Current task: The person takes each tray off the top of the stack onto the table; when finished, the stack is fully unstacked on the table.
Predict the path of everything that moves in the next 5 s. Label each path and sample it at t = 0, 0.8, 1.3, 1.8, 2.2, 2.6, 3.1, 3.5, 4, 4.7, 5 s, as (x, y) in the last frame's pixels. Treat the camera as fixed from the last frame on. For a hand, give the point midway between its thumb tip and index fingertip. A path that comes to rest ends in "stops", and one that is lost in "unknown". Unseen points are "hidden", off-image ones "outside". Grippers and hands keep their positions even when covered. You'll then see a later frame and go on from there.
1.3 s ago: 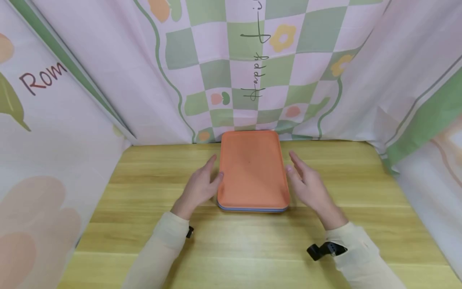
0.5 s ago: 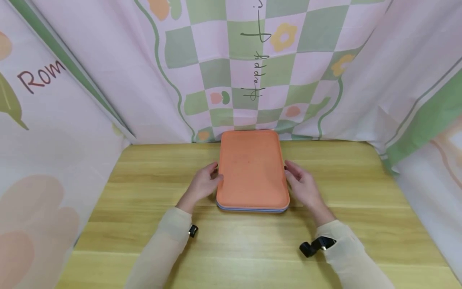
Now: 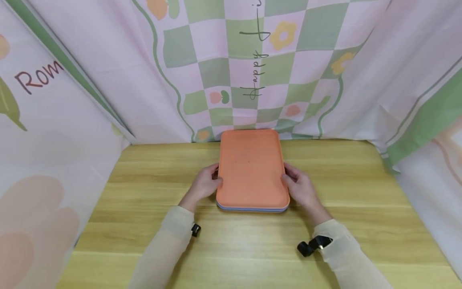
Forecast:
orange tray: (252, 166) (250, 166) (242, 166) (235, 167) (228, 166) (219, 165) (207, 168) (197, 167) (183, 169) (167, 170) (162, 171)
left hand: (232, 169) (228, 168) (221, 170) (214, 170) (207, 170) (199, 170) (187, 171) (176, 172) (164, 173) (148, 176) (145, 177)

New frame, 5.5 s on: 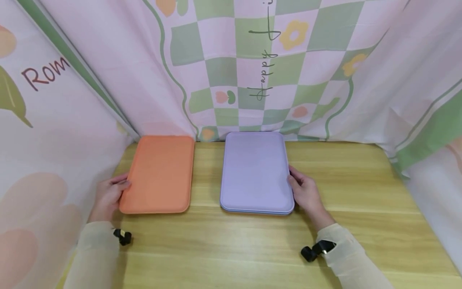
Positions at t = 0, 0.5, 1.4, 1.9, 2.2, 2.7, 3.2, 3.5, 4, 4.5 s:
left hand: (143, 178) (140, 179) (139, 179) (137, 178) (134, 175) (135, 169) (155, 165) (168, 164) (181, 162) (195, 162)

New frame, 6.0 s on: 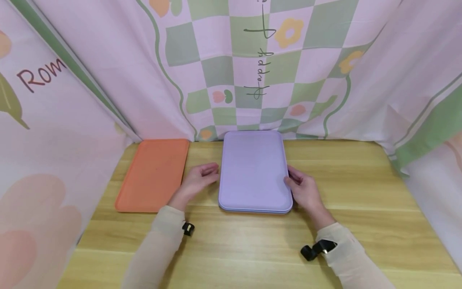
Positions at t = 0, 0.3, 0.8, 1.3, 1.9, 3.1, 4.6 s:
lavender tray: (255, 169) (255, 169) (255, 169) (253, 169) (246, 169) (224, 170) (211, 172)
left hand: (228, 170) (231, 172) (232, 173) (231, 173) (224, 174) (203, 175) (190, 174)
right hand: (295, 171) (295, 170) (295, 171) (293, 170) (286, 170) (263, 173) (250, 174)

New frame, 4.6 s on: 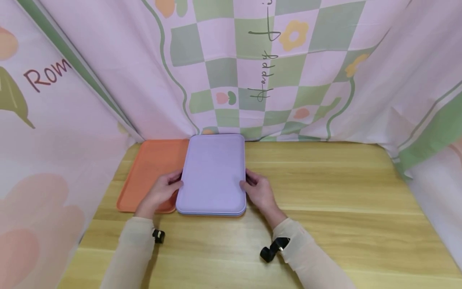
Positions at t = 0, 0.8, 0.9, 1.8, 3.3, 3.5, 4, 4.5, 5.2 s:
lavender tray: (214, 173) (217, 171) (218, 171) (230, 171) (264, 171) (268, 172) (277, 172) (283, 174) (281, 173)
right hand: (253, 175) (257, 175) (258, 175) (271, 175) (307, 174) (311, 175) (319, 173) stops

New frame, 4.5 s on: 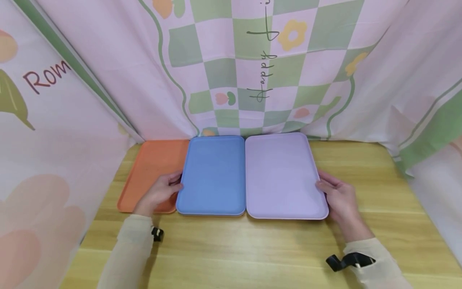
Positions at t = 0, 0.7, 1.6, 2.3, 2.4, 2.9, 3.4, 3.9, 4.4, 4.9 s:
right hand: (324, 174) (321, 175) (322, 175) (321, 175) (321, 174) (325, 171) (314, 167) (296, 165) (281, 165) (267, 167)

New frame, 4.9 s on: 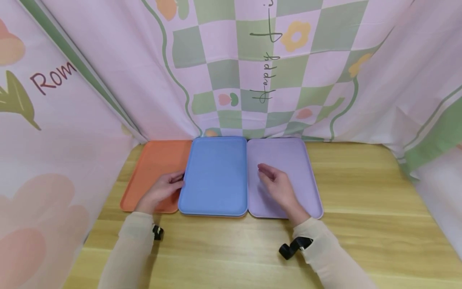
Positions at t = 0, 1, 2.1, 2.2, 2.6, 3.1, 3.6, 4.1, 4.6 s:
blue tray: (216, 175) (216, 175) (218, 174) (219, 176) (222, 178) (228, 175) (239, 174) (251, 173) (265, 174)
right hand: (269, 168) (256, 175) (259, 175) (261, 175) (264, 176) (270, 175) (283, 174) (296, 173) (310, 173)

